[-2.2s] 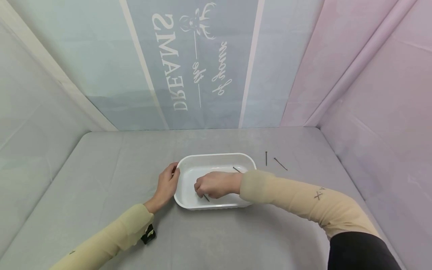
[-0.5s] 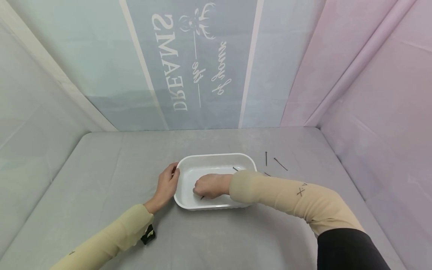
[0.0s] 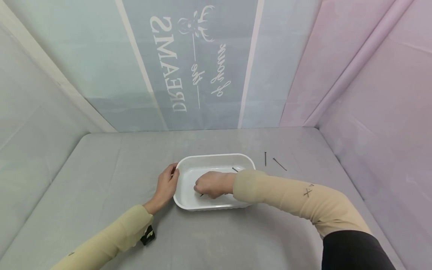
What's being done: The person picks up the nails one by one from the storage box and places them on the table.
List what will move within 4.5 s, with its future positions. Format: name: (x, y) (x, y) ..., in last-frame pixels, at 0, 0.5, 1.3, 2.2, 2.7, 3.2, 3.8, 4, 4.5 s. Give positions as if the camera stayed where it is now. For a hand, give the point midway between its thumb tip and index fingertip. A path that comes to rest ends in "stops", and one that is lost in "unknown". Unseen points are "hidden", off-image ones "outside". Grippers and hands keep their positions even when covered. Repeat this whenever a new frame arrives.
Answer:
dark metal nail: (203, 194) (210, 189) (218, 181) (227, 173) (231, 170) (241, 160) (252, 149) (256, 147) (262, 145)
right hand: (208, 194) (214, 190) (224, 180) (233, 173) (237, 170) (247, 160) (257, 151) (261, 148) (266, 146)

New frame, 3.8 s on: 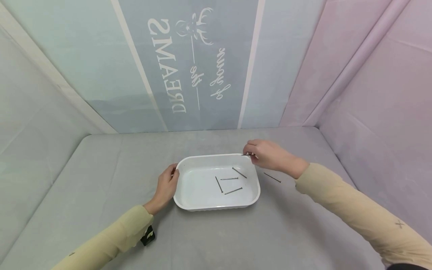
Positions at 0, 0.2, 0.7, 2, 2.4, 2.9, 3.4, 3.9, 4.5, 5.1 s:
dark metal nail: (248, 154) (252, 153) (259, 151) (273, 145) (276, 147) (278, 151) (278, 152) (279, 155) hidden hidden
right hand: (253, 156) (257, 154) (263, 152) (279, 147) (283, 149) (284, 153) (284, 153) (285, 155) (282, 155) (274, 159)

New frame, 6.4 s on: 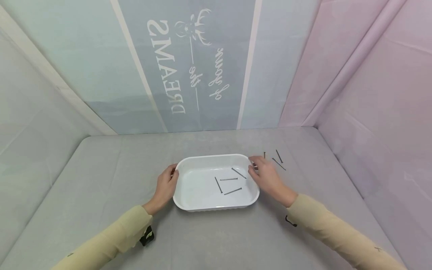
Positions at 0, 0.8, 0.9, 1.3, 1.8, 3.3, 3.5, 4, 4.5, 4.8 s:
left hand: (179, 168) (182, 165) (184, 164) (188, 163) (197, 161) (224, 172) (225, 175) (227, 181) (226, 187) (223, 186)

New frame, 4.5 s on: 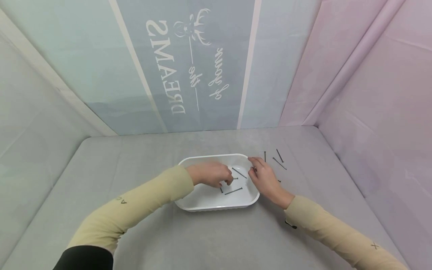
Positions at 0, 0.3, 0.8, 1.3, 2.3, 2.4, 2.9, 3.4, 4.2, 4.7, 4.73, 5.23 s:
dark metal nail: (220, 187) (220, 187) (220, 186) (222, 186) (219, 177) (219, 177) (219, 174) (216, 169) (206, 159) (197, 153) (197, 153) (187, 151)
left hand: (226, 187) (223, 186) (221, 185) (223, 186) (221, 178) (221, 177) (219, 174) (216, 170) (209, 160) (200, 155) (200, 155) (190, 152)

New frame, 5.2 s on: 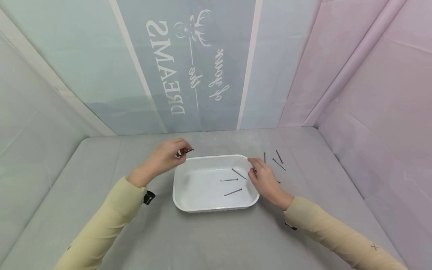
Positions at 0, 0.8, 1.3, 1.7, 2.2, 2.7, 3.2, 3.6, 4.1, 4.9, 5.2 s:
dark metal nail: (186, 152) (174, 153) (168, 157) (167, 163) (167, 168) (167, 172) stops
left hand: (189, 154) (176, 154) (172, 158) (170, 162) (169, 166) (169, 171) (169, 169) (172, 162) (176, 156) (184, 151) (188, 151)

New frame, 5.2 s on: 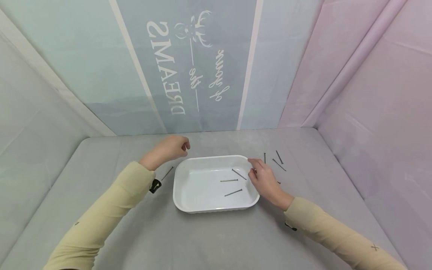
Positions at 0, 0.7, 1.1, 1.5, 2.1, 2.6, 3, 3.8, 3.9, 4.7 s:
left hand: (188, 152) (204, 153) (211, 155) (218, 159) (227, 164) (231, 169) (234, 174) (237, 181) stops

